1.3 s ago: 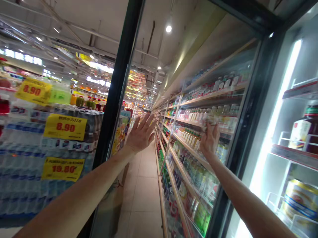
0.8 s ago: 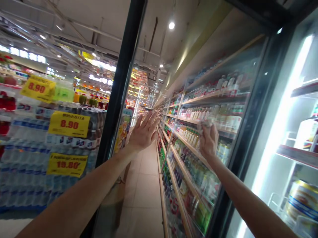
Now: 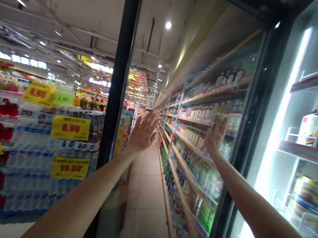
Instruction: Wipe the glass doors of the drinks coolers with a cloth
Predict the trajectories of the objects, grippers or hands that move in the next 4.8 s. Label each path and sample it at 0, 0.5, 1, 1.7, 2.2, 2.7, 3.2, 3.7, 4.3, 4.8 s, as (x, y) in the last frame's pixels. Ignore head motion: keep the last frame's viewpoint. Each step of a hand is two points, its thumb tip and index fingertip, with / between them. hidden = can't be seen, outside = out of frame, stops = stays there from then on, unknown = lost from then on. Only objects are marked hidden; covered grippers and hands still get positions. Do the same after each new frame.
crumpled whitish cloth: (219, 121) (233, 126) (224, 121) (184, 127) (191, 126) (201, 131) (195, 131) (193, 132) (194, 138) (195, 141)
left hand: (155, 132)/(159, 120) (155, 133)/(159, 119) (155, 132)/(159, 119) (155, 131)/(159, 119) (154, 131)/(160, 121) (154, 132)/(159, 122) (155, 132)/(161, 121) (159, 137)/(161, 122) (161, 140)/(162, 125) (159, 137)/(162, 126)
right hand: (211, 131)/(216, 120) (222, 130)/(231, 121) (215, 128)/(220, 119) (190, 134)/(185, 126) (194, 135)/(189, 127) (201, 140)/(200, 130) (194, 141)/(192, 131) (192, 142)/(191, 132) (195, 146)/(192, 137) (194, 150)/(192, 140)

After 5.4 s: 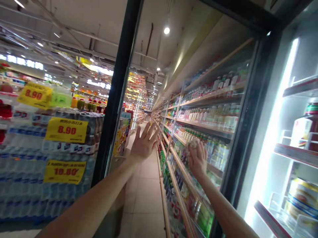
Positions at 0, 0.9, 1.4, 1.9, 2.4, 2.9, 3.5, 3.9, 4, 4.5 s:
crumpled whitish cloth: (193, 146) (166, 152) (170, 148) (155, 146) (166, 142) (206, 141) (191, 114) (232, 117) (213, 112) (195, 98)
left hand: (157, 141)/(160, 129) (153, 147)/(157, 136) (147, 151)/(153, 141) (143, 151)/(146, 138) stops
right hand: (191, 155)/(188, 146) (173, 157)/(165, 151) (176, 153)/(169, 146) (164, 149)/(156, 143) (174, 148)/(168, 141) (200, 150)/(202, 139) (191, 126)/(188, 117) (222, 119)/(225, 110) (206, 119)/(207, 109) (188, 108)/(186, 97)

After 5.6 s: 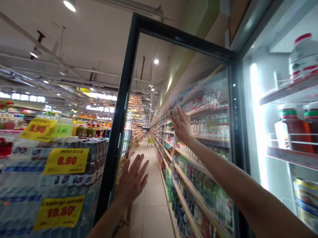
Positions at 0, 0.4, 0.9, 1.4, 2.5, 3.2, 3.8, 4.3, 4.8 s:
crumpled whitish cloth: (175, 113) (217, 120) (226, 129) (221, 131) (220, 144) (211, 151) (168, 179) (171, 179) (162, 189)
right hand: (173, 125)/(168, 117) (210, 124)/(209, 116) (218, 129)/(217, 121) (212, 136)/(211, 128) (212, 149)/(212, 140) (206, 160)/(205, 150) (177, 182)/(169, 176) (177, 184)/(168, 180) (169, 188)/(161, 186)

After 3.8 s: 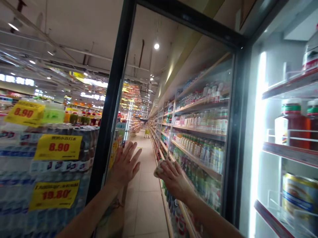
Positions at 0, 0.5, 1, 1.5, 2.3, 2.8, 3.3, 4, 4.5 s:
crumpled whitish cloth: (161, 170) (164, 170) (154, 178) (155, 182) (214, 159) (200, 156) (157, 144) (158, 149) (157, 164)
left hand: (140, 161)/(143, 149) (139, 162)/(142, 151) (139, 163)/(142, 151) (139, 163)/(142, 151) (141, 173)/(148, 162) (142, 172)/(148, 160) (155, 160)/(156, 147) (153, 153)/(158, 145) (152, 162)/(159, 154)
right hand: (170, 173)/(162, 166) (170, 174)/(161, 170) (162, 178)/(154, 176) (164, 182)/(154, 181) (207, 164)/(208, 154) (198, 166)/(195, 157) (164, 153)/(165, 137) (183, 139)/(184, 127) (182, 141)/(183, 130)

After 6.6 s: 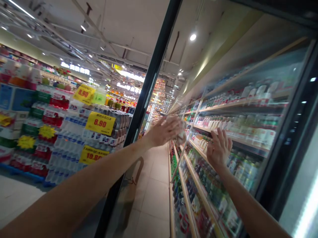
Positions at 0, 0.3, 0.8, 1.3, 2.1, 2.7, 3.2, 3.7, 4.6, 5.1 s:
crumpled whitish cloth: (179, 132) (180, 159) (175, 161) (174, 157) (174, 134) (175, 162) (175, 160) (171, 142) (173, 166) (176, 163)
left hand: (173, 136)/(180, 130) (173, 157)/(183, 153) (168, 157)/(178, 155) (168, 153)/(177, 150) (169, 141)/(177, 135) (170, 158)/(179, 156) (169, 158)/(178, 155) (166, 145)/(174, 140) (169, 163)/(178, 161) (171, 160)/(180, 158)

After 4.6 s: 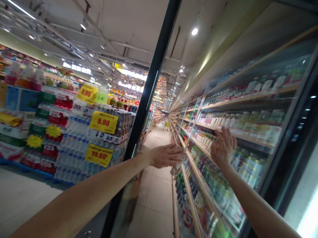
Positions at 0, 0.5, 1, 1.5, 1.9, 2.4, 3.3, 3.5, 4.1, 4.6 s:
crumpled whitish cloth: (177, 163) (180, 160) (177, 162) (173, 165) (171, 165) (178, 154) (189, 157) (187, 129) (190, 137) (238, 145)
left hand: (173, 160)/(182, 157) (175, 157)/(184, 155) (172, 158)/(181, 156) (168, 160)/(177, 159) (166, 159)/(176, 157) (171, 152)/(181, 149) (184, 152)/(194, 149) (182, 133)/(192, 127) (186, 143)/(191, 132) (180, 144)/(182, 128)
right hand: (213, 141)/(215, 130) (214, 140)/(215, 130) (213, 141)/(215, 130) (214, 141)/(216, 130) (214, 141)/(215, 130) (214, 141)/(216, 130) (214, 141)/(216, 130) (214, 141)/(216, 130) (191, 149)/(194, 137) (238, 149)/(242, 140)

